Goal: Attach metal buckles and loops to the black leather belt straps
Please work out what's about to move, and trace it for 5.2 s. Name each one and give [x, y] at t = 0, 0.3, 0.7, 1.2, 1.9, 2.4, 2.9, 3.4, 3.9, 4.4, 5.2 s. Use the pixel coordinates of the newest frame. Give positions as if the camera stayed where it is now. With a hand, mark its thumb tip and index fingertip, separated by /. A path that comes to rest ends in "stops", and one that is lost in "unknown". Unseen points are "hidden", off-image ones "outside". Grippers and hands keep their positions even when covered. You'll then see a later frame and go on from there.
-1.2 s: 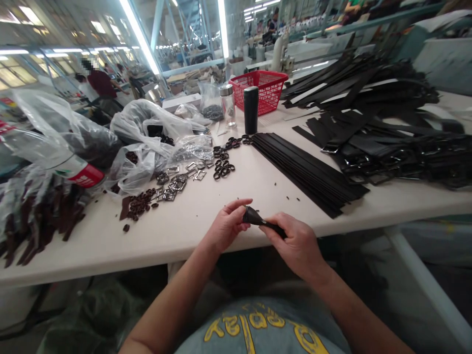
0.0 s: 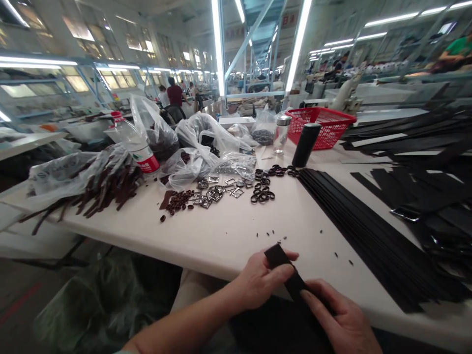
black leather belt strap: [292, 280] [293, 278] [290, 273] [299, 268] [297, 266] [297, 270] [305, 285] [290, 285] [293, 284] [290, 289] [279, 278]
metal buckle: hidden hidden hidden [239, 191] [244, 198] [268, 234] [273, 251] [282, 262] [284, 274] [280, 276] [287, 293]
left hand: [289, 266]/[294, 258] [281, 268]/[283, 248] [286, 257]/[279, 247] [236, 194]/[239, 197] [242, 202]/[241, 205] [263, 238]/[254, 239] [264, 246]/[265, 249] [269, 256]/[264, 262] [283, 274]/[272, 276] [280, 275]/[268, 276] [278, 283]/[271, 271]
right hand: [303, 293]/[300, 295] [290, 281]/[289, 263] [287, 277]/[287, 261] [296, 269]/[294, 261] [294, 268]/[292, 259] [298, 276]/[295, 263] [306, 290]/[302, 275] [293, 292]/[289, 280] [291, 287]/[289, 278] [294, 302]/[287, 301] [288, 292]/[289, 311]

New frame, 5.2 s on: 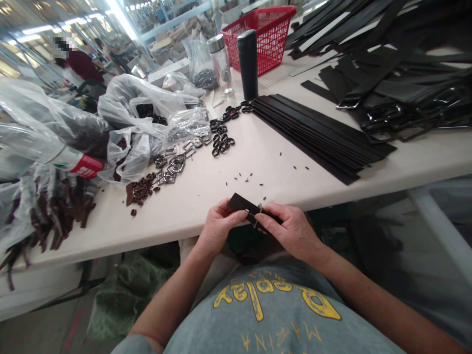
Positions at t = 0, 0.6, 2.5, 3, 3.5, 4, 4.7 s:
black leather belt strap: [249, 208] [245, 216] [261, 245] [271, 206] [253, 179] [265, 164] [262, 152]
metal buckle: [258, 216] [258, 220] [241, 230] [261, 235] [260, 208] [273, 206] [275, 196]
black belt loops: hidden hidden hidden hidden [254, 182] [267, 171] [264, 155]
left hand: [247, 213]/[243, 206] [254, 221]/[243, 221] [238, 238]/[238, 233] [257, 243]/[265, 243] [263, 216]/[267, 213] [280, 210]/[282, 211] [204, 171]/[208, 171]
right hand: [257, 215]/[263, 228] [256, 227]/[259, 239] unknown

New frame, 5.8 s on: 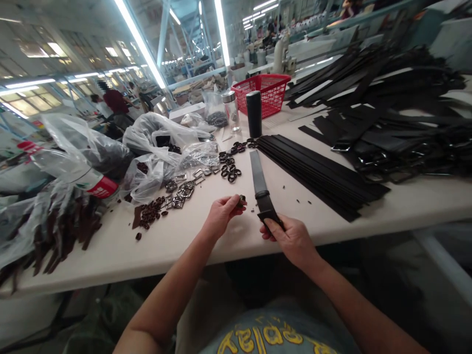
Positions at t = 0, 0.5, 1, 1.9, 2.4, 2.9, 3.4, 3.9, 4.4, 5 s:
black leather belt strap: [261, 189] [263, 189] [262, 188] [265, 189] [266, 189] [260, 196] [249, 200] [237, 198] [229, 196] [243, 197]
metal buckle: [271, 229] [270, 230] [272, 233] [273, 229] [278, 231] [281, 238] [274, 237] [273, 238] hidden hidden
black belt loops: [262, 195] [263, 194] [262, 196] [266, 193] [267, 193] [264, 202] [254, 204] [257, 214] hidden hidden
black belt loop: [243, 201] [258, 212] [268, 211] [274, 219] [275, 215] hidden hidden hidden hidden hidden
left hand: [239, 194]/[244, 203] [258, 211]/[256, 212] [268, 215]/[266, 208] [269, 223]/[271, 218] [270, 222]/[270, 221] [259, 200]/[264, 195] [269, 214]/[253, 195] [253, 206]/[259, 209] [267, 214]/[274, 213] [267, 208]/[279, 215]
right hand: [264, 217]/[263, 228] [265, 216]/[262, 225] [265, 217]/[263, 227] [267, 225]/[267, 227] [273, 215]/[268, 223] [277, 220]/[271, 230] [266, 225]/[266, 231] stops

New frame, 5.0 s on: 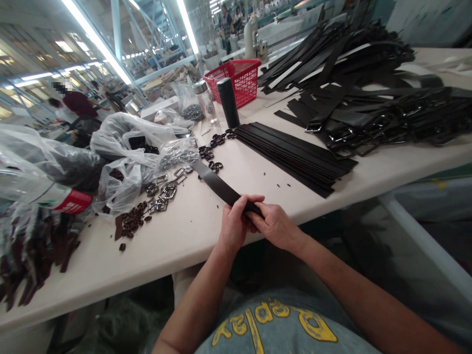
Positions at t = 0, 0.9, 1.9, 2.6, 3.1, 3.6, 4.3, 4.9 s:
black leather belt strap: [223, 190] [233, 187] [226, 189] [225, 188] [229, 193] [234, 193] [355, 62] hidden
black belt loops: hidden [248, 198] [240, 203] [245, 206] [249, 208] [254, 208] hidden hidden
left hand: [247, 197]/[259, 202] [247, 203]/[249, 202] [236, 197]/[244, 199] [244, 199]/[249, 199] [246, 209]/[255, 201] [250, 210]/[257, 197] [260, 218]/[267, 207] [269, 227]/[277, 219]
right hand: [249, 212]/[249, 219] [249, 204]/[250, 213] [244, 209]/[244, 216] [244, 209]/[245, 217] [248, 213]/[251, 219] [254, 211]/[253, 216] [391, 74]/[390, 94] [308, 136]/[311, 127]

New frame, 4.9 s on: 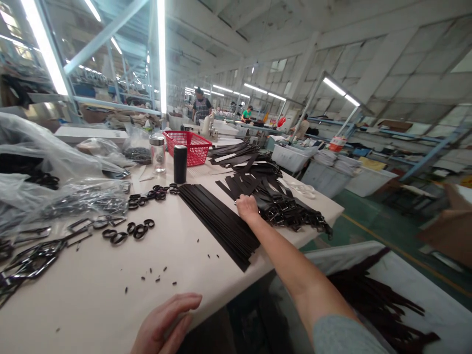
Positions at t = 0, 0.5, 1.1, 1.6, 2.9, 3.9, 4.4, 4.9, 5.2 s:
black leather belt strap: hidden hidden [221, 205] [221, 201] outside outside [142, 343] [164, 310] [173, 296]
left hand: [189, 319]/[199, 304] [190, 318]/[202, 308] [193, 319]/[205, 311] [194, 322]/[208, 314] outside/[99, 348] outside outside [18, 281]/[30, 280] [102, 241]/[108, 240]
right hand: [235, 207]/[237, 201] [270, 189]/[269, 190] [223, 210]/[227, 210] [225, 205]/[229, 202] outside/[118, 351] outside unknown

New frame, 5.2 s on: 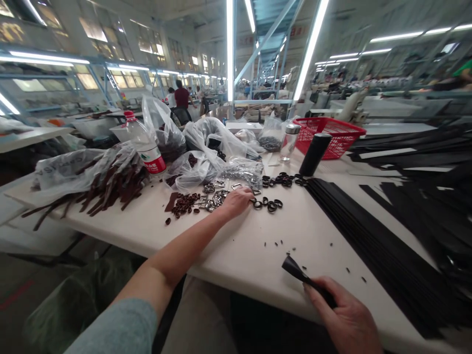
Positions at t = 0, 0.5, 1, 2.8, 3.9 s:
black leather belt strap: [310, 282] [313, 275] [307, 283] hidden [297, 283]
black belt loops: [253, 201] [266, 227] [282, 257] hidden [295, 280]
left hand: [251, 204]/[255, 205] [268, 222]/[263, 228] [288, 253]/[282, 249] [234, 230]/[236, 229] [229, 222]/[229, 225]
right hand: [307, 284]/[309, 288] [314, 278]/[313, 281] [308, 288]/[307, 294] unknown

